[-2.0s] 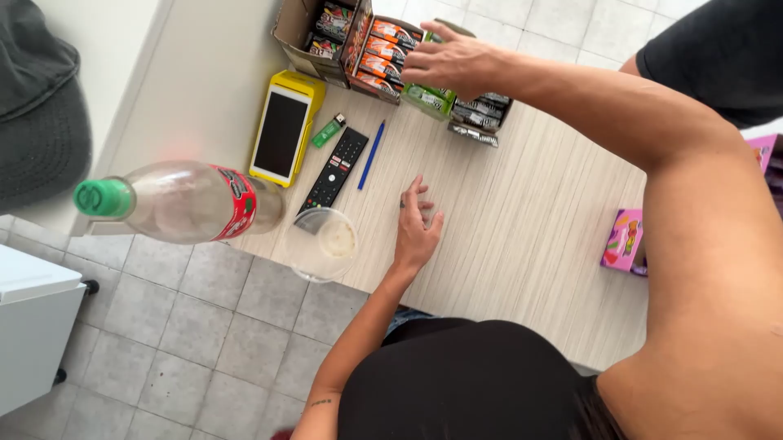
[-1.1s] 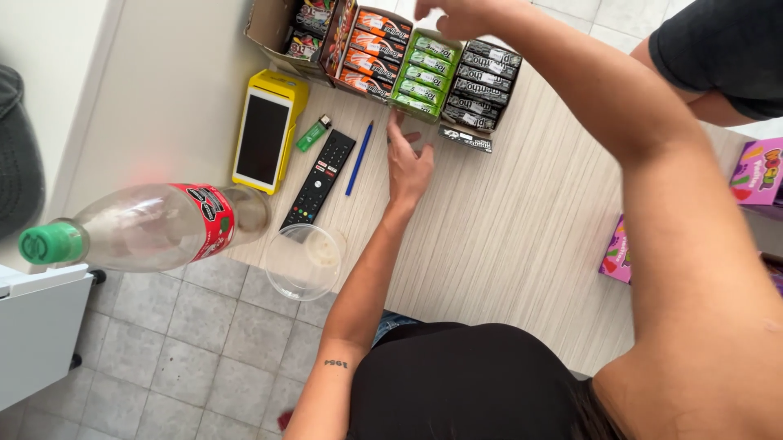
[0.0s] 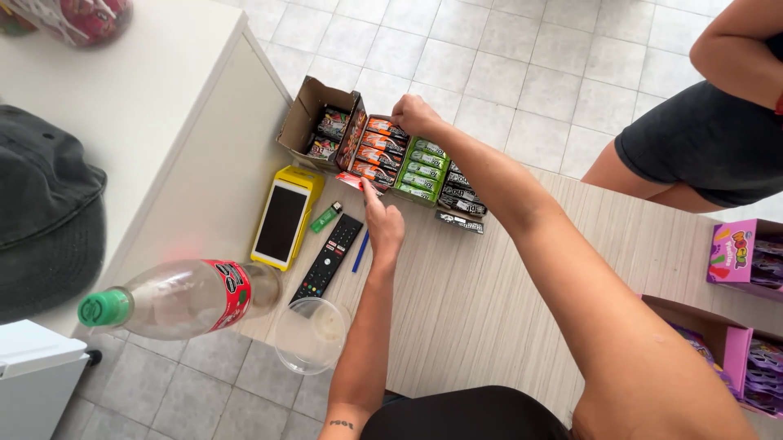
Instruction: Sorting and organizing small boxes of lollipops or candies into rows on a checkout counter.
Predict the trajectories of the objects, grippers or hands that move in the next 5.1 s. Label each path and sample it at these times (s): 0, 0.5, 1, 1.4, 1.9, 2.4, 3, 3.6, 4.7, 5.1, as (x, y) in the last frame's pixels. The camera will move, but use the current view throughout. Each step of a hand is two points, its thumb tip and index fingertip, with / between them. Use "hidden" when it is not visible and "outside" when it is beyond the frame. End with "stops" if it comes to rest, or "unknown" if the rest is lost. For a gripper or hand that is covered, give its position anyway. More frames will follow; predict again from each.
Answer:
orange and black gum display box: (378, 153) (413, 136) (487, 308) (438, 304) (430, 292) stops
orange and black gum pack: hidden hidden hidden hidden hidden (447, 320) (496, 272) stops
orange and black gum pack: hidden hidden hidden hidden hidden hidden hidden (453, 321) (492, 294) (492, 293)
left hand: (387, 214)/(363, 176) (421, 205)/(377, 174) (437, 281)/(453, 259) (425, 259)/(440, 257) (412, 293)/(415, 276) (435, 322)/(430, 311) (414, 311)/(423, 282) (436, 327)/(446, 303) (421, 277)/(427, 270) (458, 332)/(452, 314)
right hand: (388, 120)/(387, 122) (447, 92)/(446, 93) (515, 338)/(508, 301) (445, 350)/(460, 328) (433, 339)/(457, 311) (458, 336)/(479, 317) (512, 271)/(524, 271) (457, 330)/(463, 320) (505, 299)/(518, 300) (515, 306)/(520, 306)

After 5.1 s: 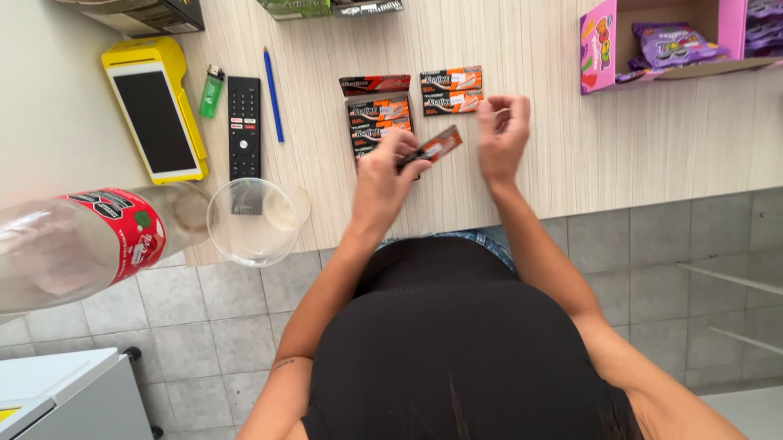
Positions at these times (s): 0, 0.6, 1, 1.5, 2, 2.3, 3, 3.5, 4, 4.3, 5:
orange and black gum pack: (431, 149) (455, 129) (457, 125) (454, 125) (454, 125) (454, 125) (454, 125) (454, 125) (454, 125) (454, 125) hidden
orange and black gum pack: hidden hidden (399, 130) (465, 157) (455, 147) stops
orange and black gum pack: hidden hidden hidden hidden (396, 157) (427, 155) (451, 82) (455, 74) stops
orange and black gum pack: hidden hidden hidden hidden hidden hidden hidden (440, 141) (456, 102) (455, 101) (455, 96)
left hand: (432, 163)/(417, 146) (367, 150)/(377, 125) (375, 140)/(389, 132) (391, 155)/(400, 133) (376, 159)/(382, 135) (411, 160)/(417, 143) (370, 180)/(381, 149) (418, 155)/(415, 136) (358, 125)/(379, 104) (358, 121)/(380, 104) (373, 118)/(381, 101)
right hand: (485, 103)/(490, 102) (463, 124)/(476, 116) (466, 118)/(477, 125) (469, 150)/(484, 143) (460, 138)/(480, 143) (435, 168)/(449, 130) (465, 73)/(474, 61) (453, 150)/(456, 127) (467, 103)/(485, 91) (466, 99)/(481, 96) (466, 113)/(475, 106)

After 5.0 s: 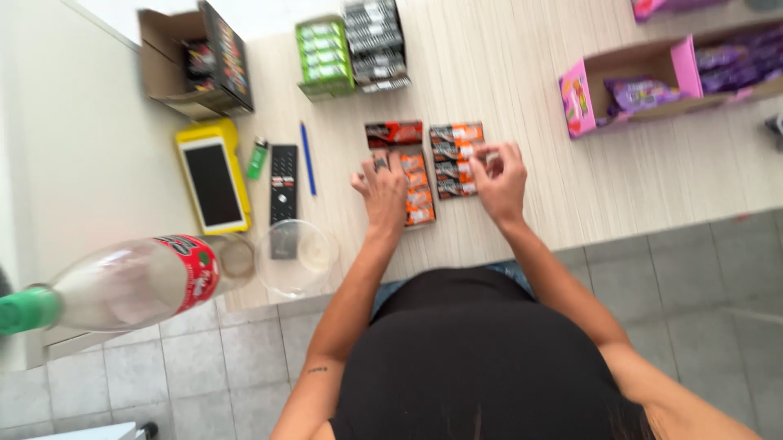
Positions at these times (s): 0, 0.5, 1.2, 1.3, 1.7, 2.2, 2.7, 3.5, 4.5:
orange and black gum pack: (459, 170) (463, 170) (478, 162) (479, 157) (463, 167) stops
left hand: (391, 172)/(396, 157) (410, 180)/(402, 169) (418, 192)/(415, 179) (405, 196)/(406, 181) (395, 192)/(404, 174) (406, 195)/(403, 183) (437, 197)/(444, 186) (409, 206)/(406, 198) (411, 200)/(428, 185)
right hand: (470, 160)/(477, 154) (451, 170)/(451, 162) (502, 163)/(511, 155) (503, 162)/(514, 155) (480, 159)/(495, 154) (480, 158)/(491, 154) (450, 203)/(463, 178) (485, 184)/(490, 171) (536, 154)/(537, 152)

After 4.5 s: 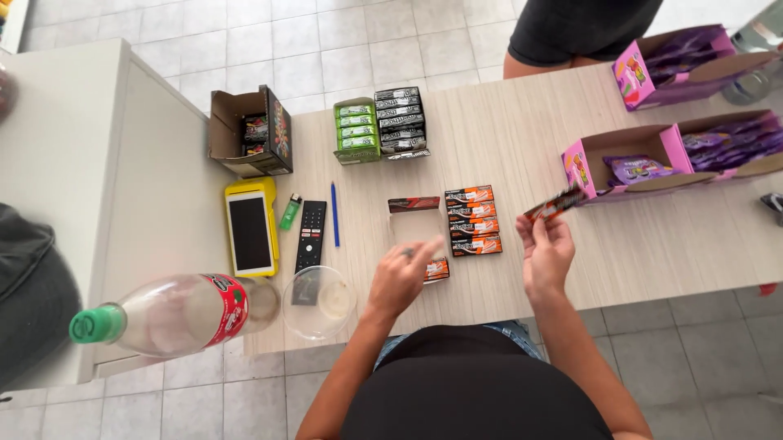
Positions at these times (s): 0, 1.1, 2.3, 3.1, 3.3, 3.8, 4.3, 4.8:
orange and black gum pack: (469, 196) (469, 196) (469, 196) (469, 196) (469, 196) (470, 197) (427, 258) hidden
orange and black gum pack: (554, 204) (531, 218) (474, 247) (414, 230) stops
left hand: (425, 254)/(441, 241) (427, 264)/(425, 250) (435, 287)/(428, 254) (436, 287)/(427, 255) (435, 287)/(428, 256) (435, 285)/(411, 250) (436, 280)/(409, 249) (430, 278)/(418, 279)
right hand: (540, 218)/(541, 216) (518, 234)/(519, 233) (486, 253)/(484, 240) (428, 228)/(426, 230) (432, 232)/(426, 234) (479, 194)/(480, 185) (434, 262)/(429, 255) (467, 215)/(471, 195)

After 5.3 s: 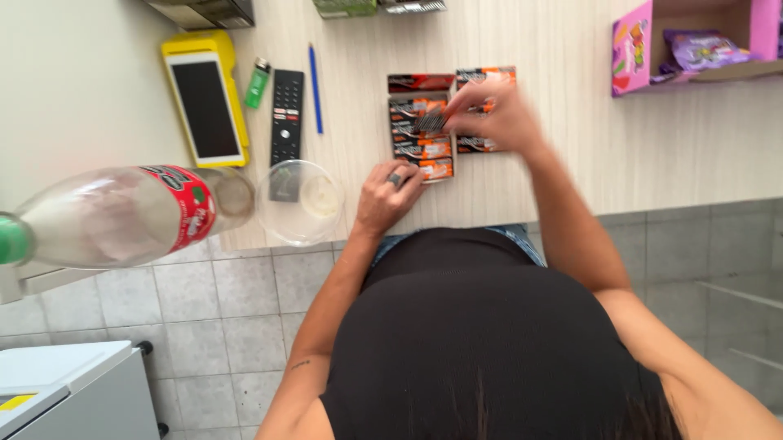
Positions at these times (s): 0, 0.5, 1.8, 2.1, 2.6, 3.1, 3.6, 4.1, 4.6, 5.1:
orange and black gum pack: (489, 118) (489, 118) (489, 118) (489, 118) (489, 118) (489, 118) (477, 115) (412, 121) hidden hidden
left hand: (424, 175)/(421, 174) (425, 178)/(424, 172) (450, 218)/(428, 159) (479, 259)/(423, 184) (497, 305)/(457, 239) (461, 317)/(404, 256) (422, 236)/(427, 216) (418, 177)/(408, 151) (432, 188)/(426, 140) (435, 179)/(428, 136)
right hand: (444, 125)/(449, 116) (428, 145)/(428, 134) (472, 202)/(470, 187) (472, 287)/(468, 282) (522, 349)/(547, 279) (522, 179)/(517, 171) (477, 118)/(479, 102) (411, 131)/(410, 118) (490, 149)/(492, 132) (493, 148)/(502, 130)

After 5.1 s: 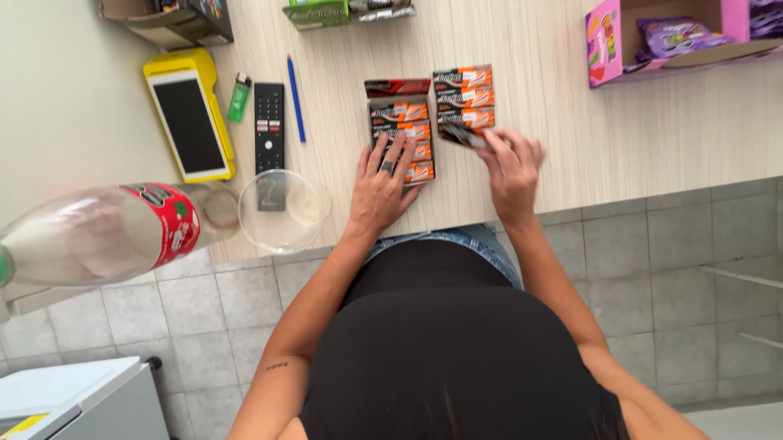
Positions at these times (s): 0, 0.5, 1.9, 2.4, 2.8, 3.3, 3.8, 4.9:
orange and black gum pack: (465, 99) (465, 99) (463, 99) (436, 137) hidden hidden hidden hidden
orange and black gum pack: (465, 136) (403, 113) hidden hidden hidden hidden hidden hidden
left hand: (426, 182)/(416, 140) (426, 181)/(417, 141) (395, 182)/(397, 170) (393, 180)/(398, 173) (411, 191)/(371, 148) (372, 150)/(344, 125) (418, 191)/(413, 163) (410, 184)/(410, 162)
right hand: (479, 149)/(486, 131) (417, 117)/(413, 116) (475, 115)/(481, 87) (452, 145)/(452, 138) (459, 141)/(454, 128) (466, 112)/(467, 78) (477, 98)/(483, 79) (423, 149)/(418, 123)

